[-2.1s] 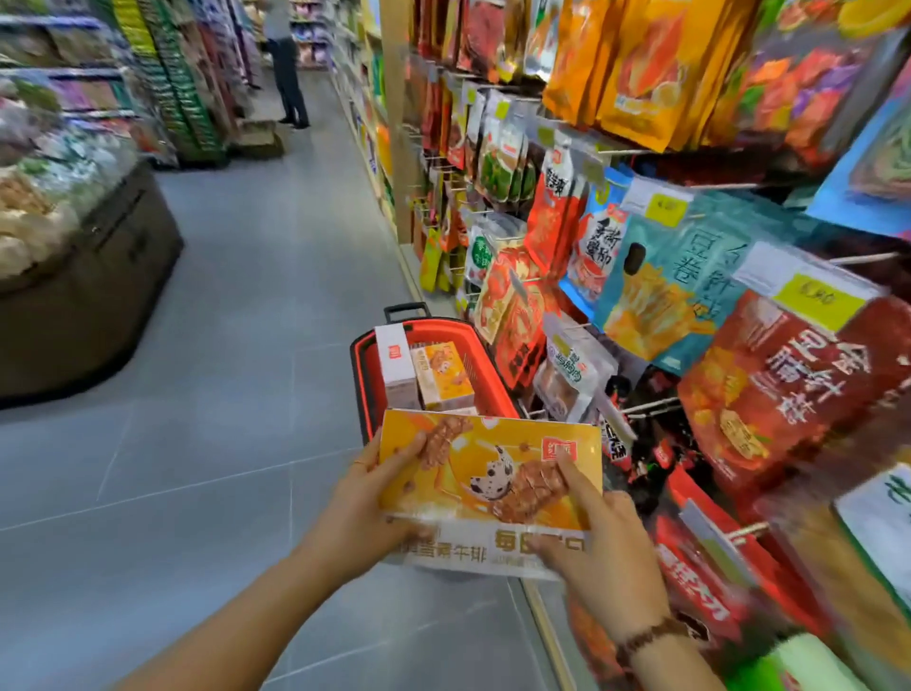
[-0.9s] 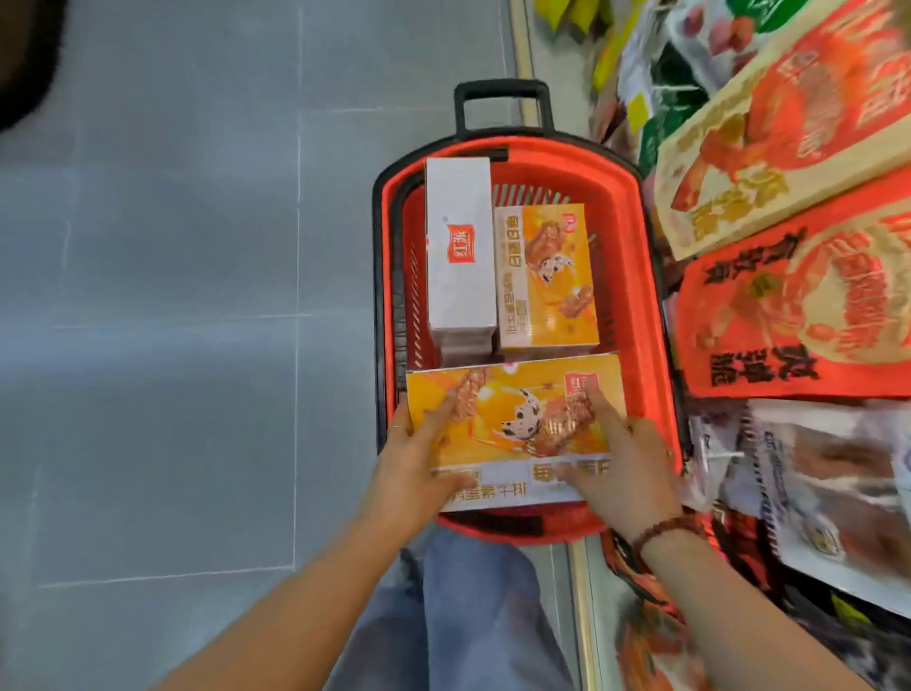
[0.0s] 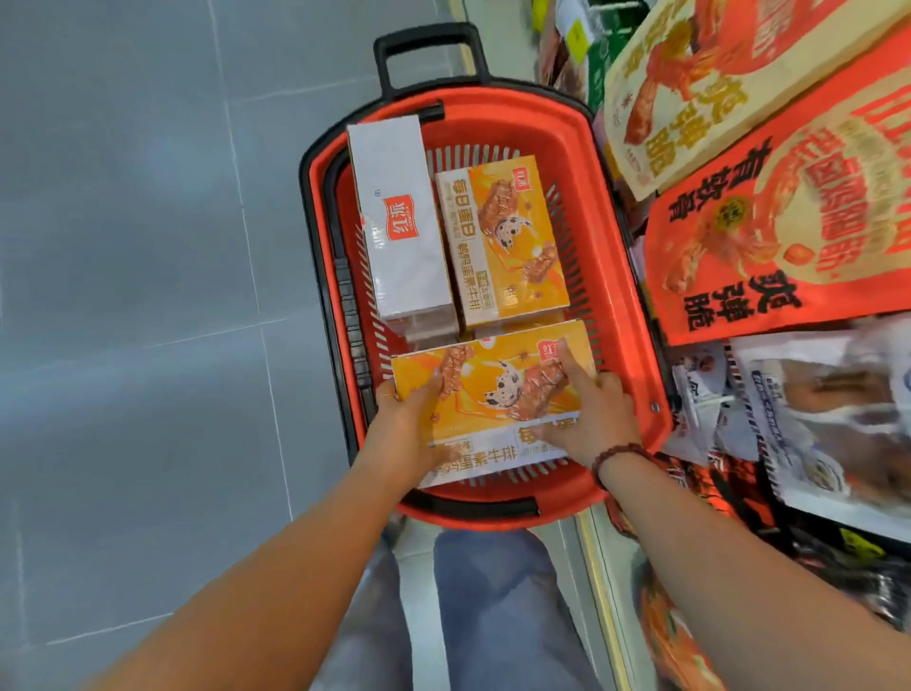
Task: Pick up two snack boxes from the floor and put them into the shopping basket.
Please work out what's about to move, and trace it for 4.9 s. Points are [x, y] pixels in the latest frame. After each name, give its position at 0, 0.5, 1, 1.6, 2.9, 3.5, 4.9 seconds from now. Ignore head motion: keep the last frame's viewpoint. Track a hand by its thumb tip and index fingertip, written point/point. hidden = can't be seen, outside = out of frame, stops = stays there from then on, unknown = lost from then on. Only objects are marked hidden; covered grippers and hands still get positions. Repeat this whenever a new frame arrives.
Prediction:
left hand: [456, 452]/[435, 369] [500, 551]/[564, 391] unknown
right hand: [532, 423]/[562, 337] [627, 582]/[734, 531] unknown

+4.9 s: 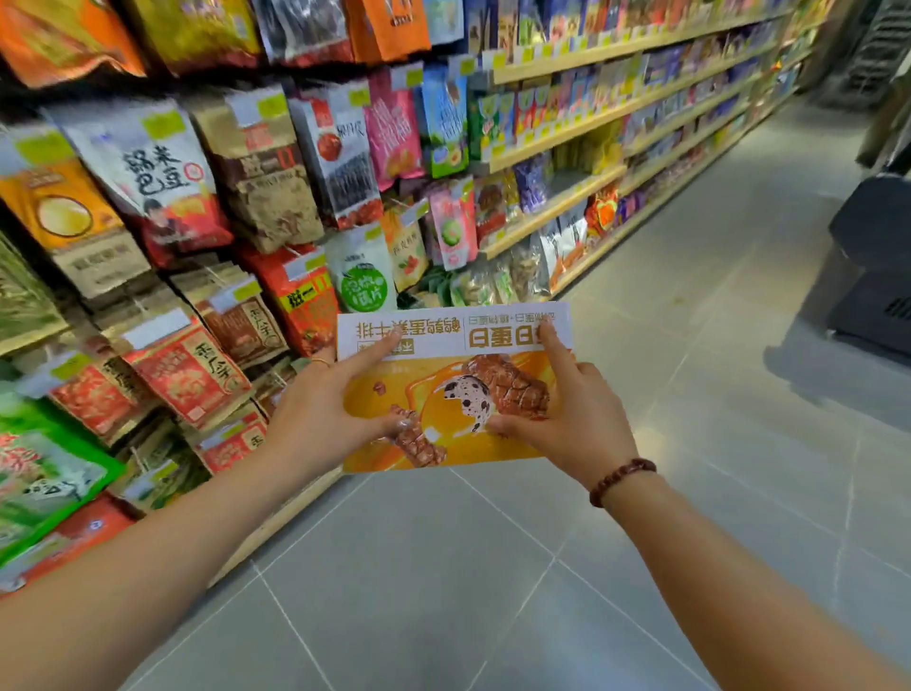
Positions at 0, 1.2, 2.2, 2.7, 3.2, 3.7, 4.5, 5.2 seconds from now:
yellow and white snack box: [455, 385] outside outside hidden hidden outside outside hidden
left hand: [413, 415]/[401, 326] outside unknown
right hand: [485, 416]/[544, 312] outside outside unknown

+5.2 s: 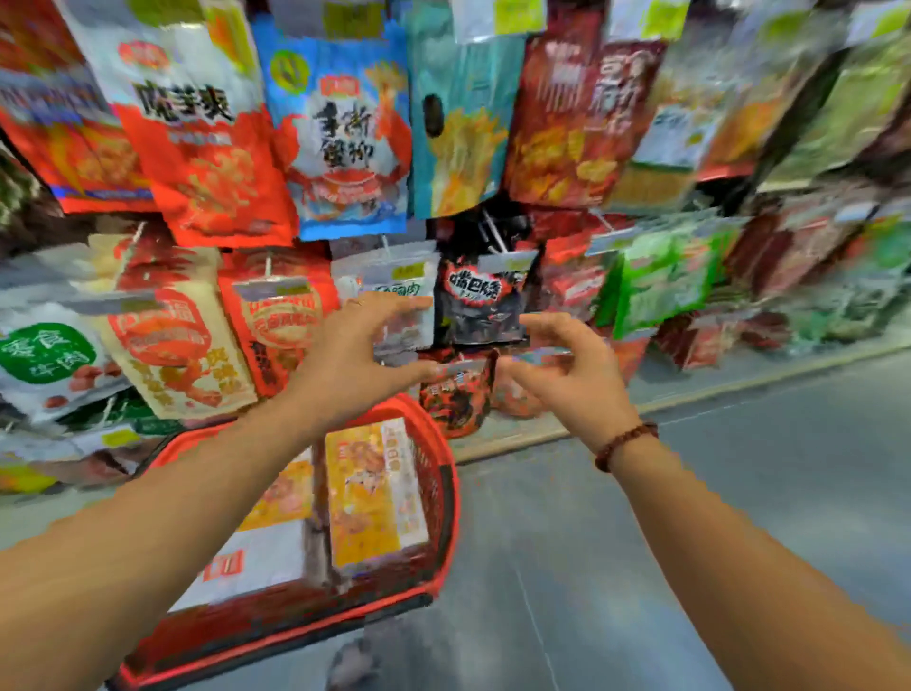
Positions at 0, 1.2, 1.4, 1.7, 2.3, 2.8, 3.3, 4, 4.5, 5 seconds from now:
left hand: [446, 374]/[435, 308] outside outside outside outside outside outside outside outside outside
right hand: [500, 363]/[514, 325] outside outside outside outside outside outside outside outside outside

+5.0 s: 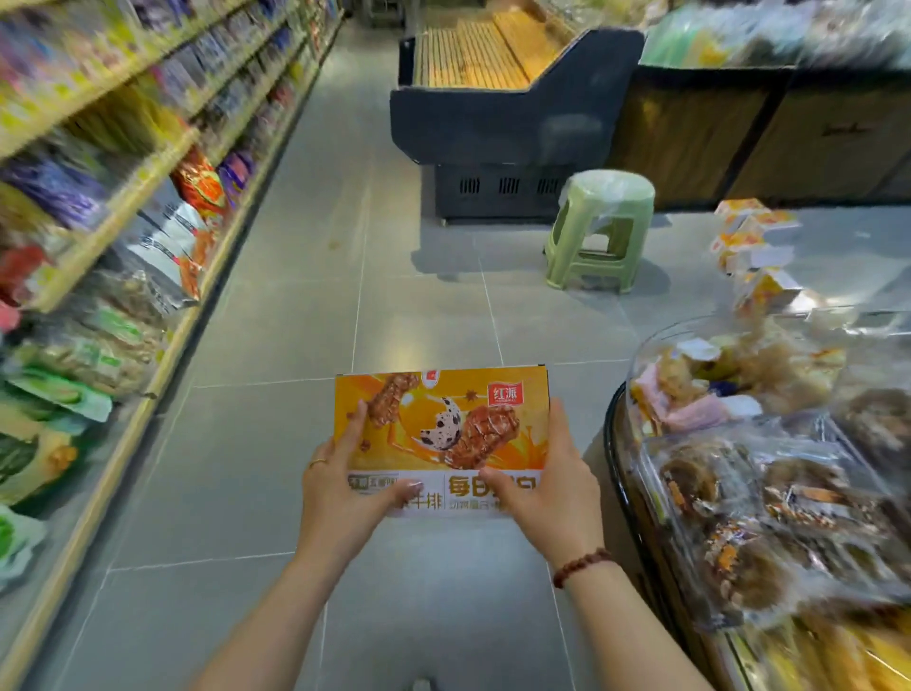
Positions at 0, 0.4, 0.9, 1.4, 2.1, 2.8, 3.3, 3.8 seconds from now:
yellow and white snack box: [443, 439] [381, 425] [91, 604] outside hidden hidden hidden hidden
left hand: [422, 488]/[364, 398] [373, 503]/[246, 415] outside unknown
right hand: [473, 471]/[546, 392] [441, 463]/[492, 336] [152, 627]/[183, 433] outside unknown

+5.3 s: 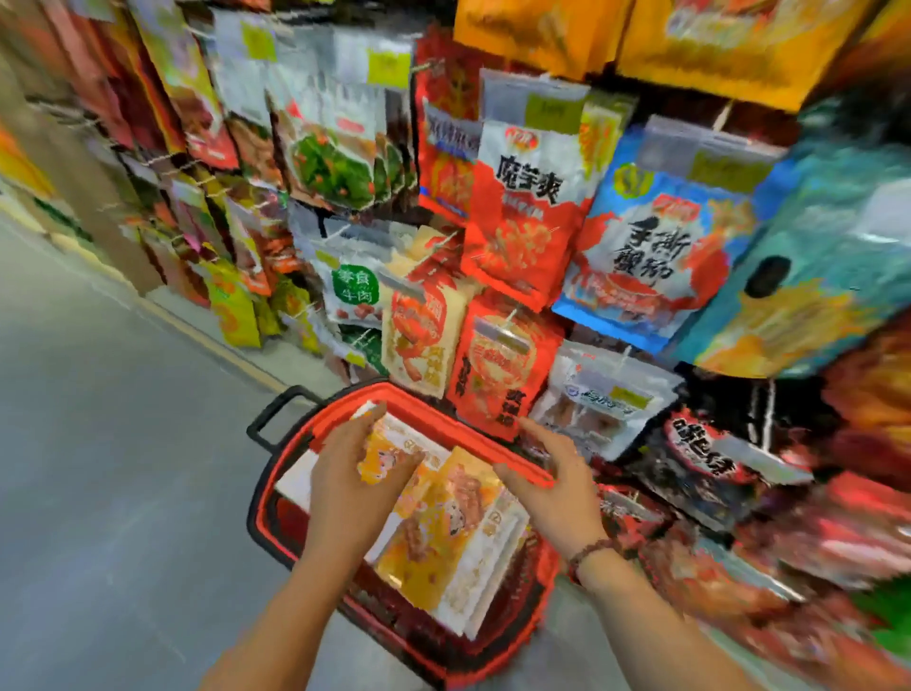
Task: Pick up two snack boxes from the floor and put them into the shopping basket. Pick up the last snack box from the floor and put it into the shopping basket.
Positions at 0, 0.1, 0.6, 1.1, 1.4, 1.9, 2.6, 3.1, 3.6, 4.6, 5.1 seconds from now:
left hand: [418, 455]/[389, 407] [445, 456]/[426, 400] [771, 653]/[794, 572] unknown
right hand: [494, 463]/[514, 418] [527, 474]/[553, 430] outside unknown

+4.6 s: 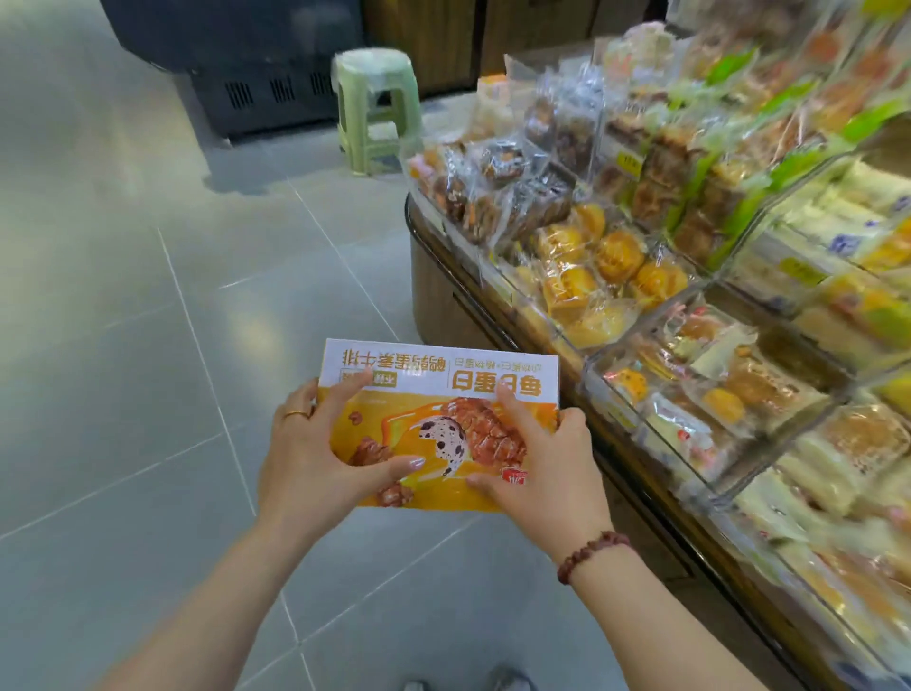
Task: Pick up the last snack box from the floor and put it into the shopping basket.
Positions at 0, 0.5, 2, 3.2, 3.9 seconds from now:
yellow and white snack box: [438, 425] [337, 415] hidden hidden hidden
left hand: [425, 468]/[379, 373] [300, 505]/[167, 339] unknown
right hand: [463, 477]/[498, 379] [408, 487]/[429, 294] unknown

